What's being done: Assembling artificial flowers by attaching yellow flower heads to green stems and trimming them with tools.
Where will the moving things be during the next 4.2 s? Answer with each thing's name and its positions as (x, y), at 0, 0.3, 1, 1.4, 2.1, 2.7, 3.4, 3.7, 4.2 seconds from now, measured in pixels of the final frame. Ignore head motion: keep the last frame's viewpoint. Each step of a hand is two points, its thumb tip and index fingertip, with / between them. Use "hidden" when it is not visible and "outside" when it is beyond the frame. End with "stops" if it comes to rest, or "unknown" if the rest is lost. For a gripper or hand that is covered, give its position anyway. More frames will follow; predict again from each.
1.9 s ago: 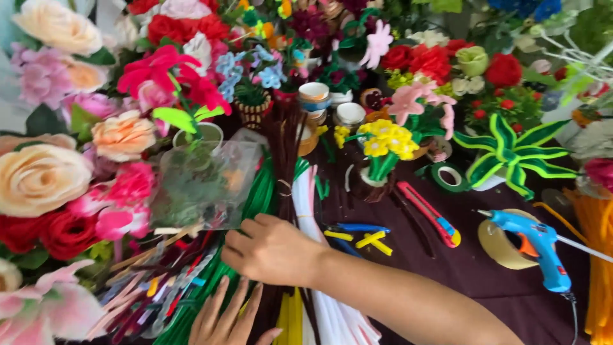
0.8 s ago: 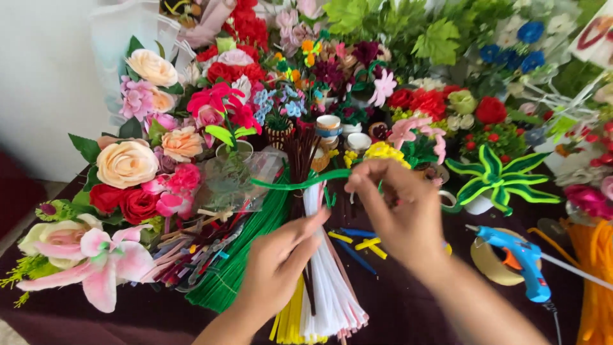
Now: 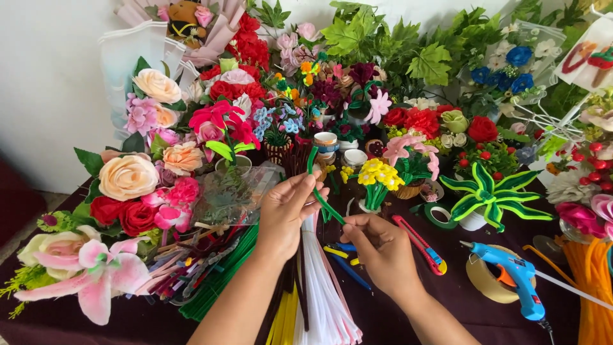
green pipe cleaner: (335, 215) (341, 236) (291, 194) (298, 198) (309, 192) (331, 194) (322, 193) (327, 198) (313, 172)
left hand: (311, 181)/(317, 173) (316, 183)/(316, 180) (255, 144)/(254, 139) (260, 136)/(256, 130) (267, 119)/(269, 112) (331, 172)/(333, 156) (320, 172)/(324, 157) (328, 185)/(333, 172) (321, 185)/(324, 171)
right hand: (349, 227)/(343, 225) (345, 237)/(340, 242) (337, 267)/(340, 276) (341, 278)/(344, 283) (352, 279)/(350, 283) (351, 249)/(346, 250) (363, 239)/(353, 220) (341, 242)/(327, 237) (330, 219)/(329, 224)

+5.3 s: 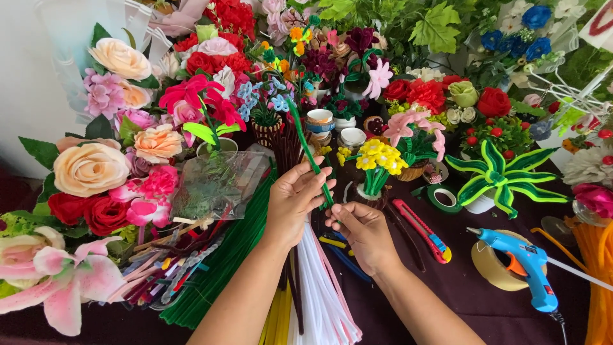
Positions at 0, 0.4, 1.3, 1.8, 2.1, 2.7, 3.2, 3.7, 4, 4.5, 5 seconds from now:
green pipe cleaner: (310, 158) (310, 158) (305, 160) (308, 163) (308, 164) (305, 161) (347, 196) (346, 209) (346, 213) (342, 216) (335, 226)
left hand: (325, 178)/(321, 158) (324, 179)/(319, 157) (321, 177)/(314, 153) (321, 176)/(316, 155) (320, 176)/(316, 156) (317, 174)/(314, 155) (348, 211)/(352, 199) (348, 209)/(352, 200) (346, 199)/(347, 190) (346, 198)/(347, 188) (345, 208)/(349, 204)
right hand: (335, 206)/(331, 220) (333, 207)/(332, 220) (341, 202)/(327, 204) (333, 209)/(323, 220) (334, 210)/(326, 222) (335, 212)/(326, 223) (369, 193)/(355, 183) (360, 200)/(359, 200) (353, 205)/(354, 192) (347, 204)/(353, 188) (348, 208)/(350, 192)

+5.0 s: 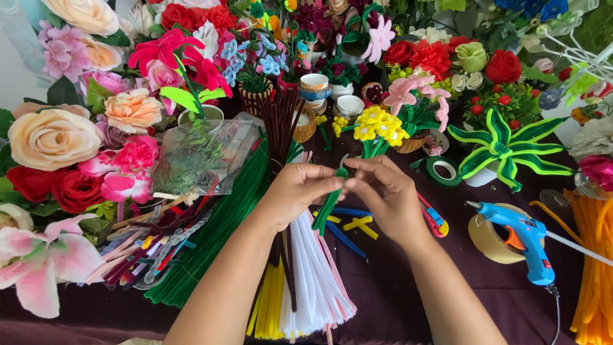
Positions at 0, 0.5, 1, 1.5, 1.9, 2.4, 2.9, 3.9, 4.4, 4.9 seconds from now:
green pipe cleaner: (329, 201) (332, 216) (324, 177) (323, 170) (315, 169) (312, 166) (313, 166) (308, 149) (299, 144) (300, 145)
blue-handled cutting pliers: (341, 223) (341, 223) (341, 223) (341, 223) (341, 223) (341, 223) (341, 223) (341, 223) (328, 217) (340, 199)
left hand: (341, 183)/(345, 178) (352, 197)/(355, 195) (326, 154)/(328, 146) (320, 149)/(321, 137) (302, 141)/(302, 132) (300, 142)/(300, 133) (301, 142)/(301, 133) (318, 149)/(317, 136) (305, 141)/(303, 128) (305, 144)/(306, 132)
right hand: (343, 182)/(346, 165) (347, 189)/(341, 185) (339, 185)/(325, 186) (329, 191)/(321, 188) (336, 180)/(321, 177) (331, 182)/(315, 204) (330, 187)/(321, 208) (340, 212)/(346, 204) (330, 245)/(342, 202) (338, 204)/(340, 188)

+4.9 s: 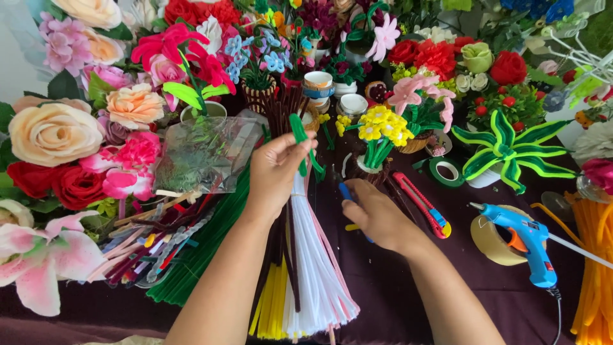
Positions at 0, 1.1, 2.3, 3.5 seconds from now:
green pipe cleaner: (304, 144) (333, 175) (310, 148) (316, 151)
blue-handled cutting pliers: (349, 199) (372, 201) (353, 193) (343, 203)
left hand: (309, 142)/(310, 130) (333, 177)/(343, 176) (319, 147)/(321, 141) (324, 149)/(323, 139)
right hand: (341, 203)/(342, 187) (361, 202)/(340, 209) (342, 199)/(338, 191) (335, 204)/(339, 186)

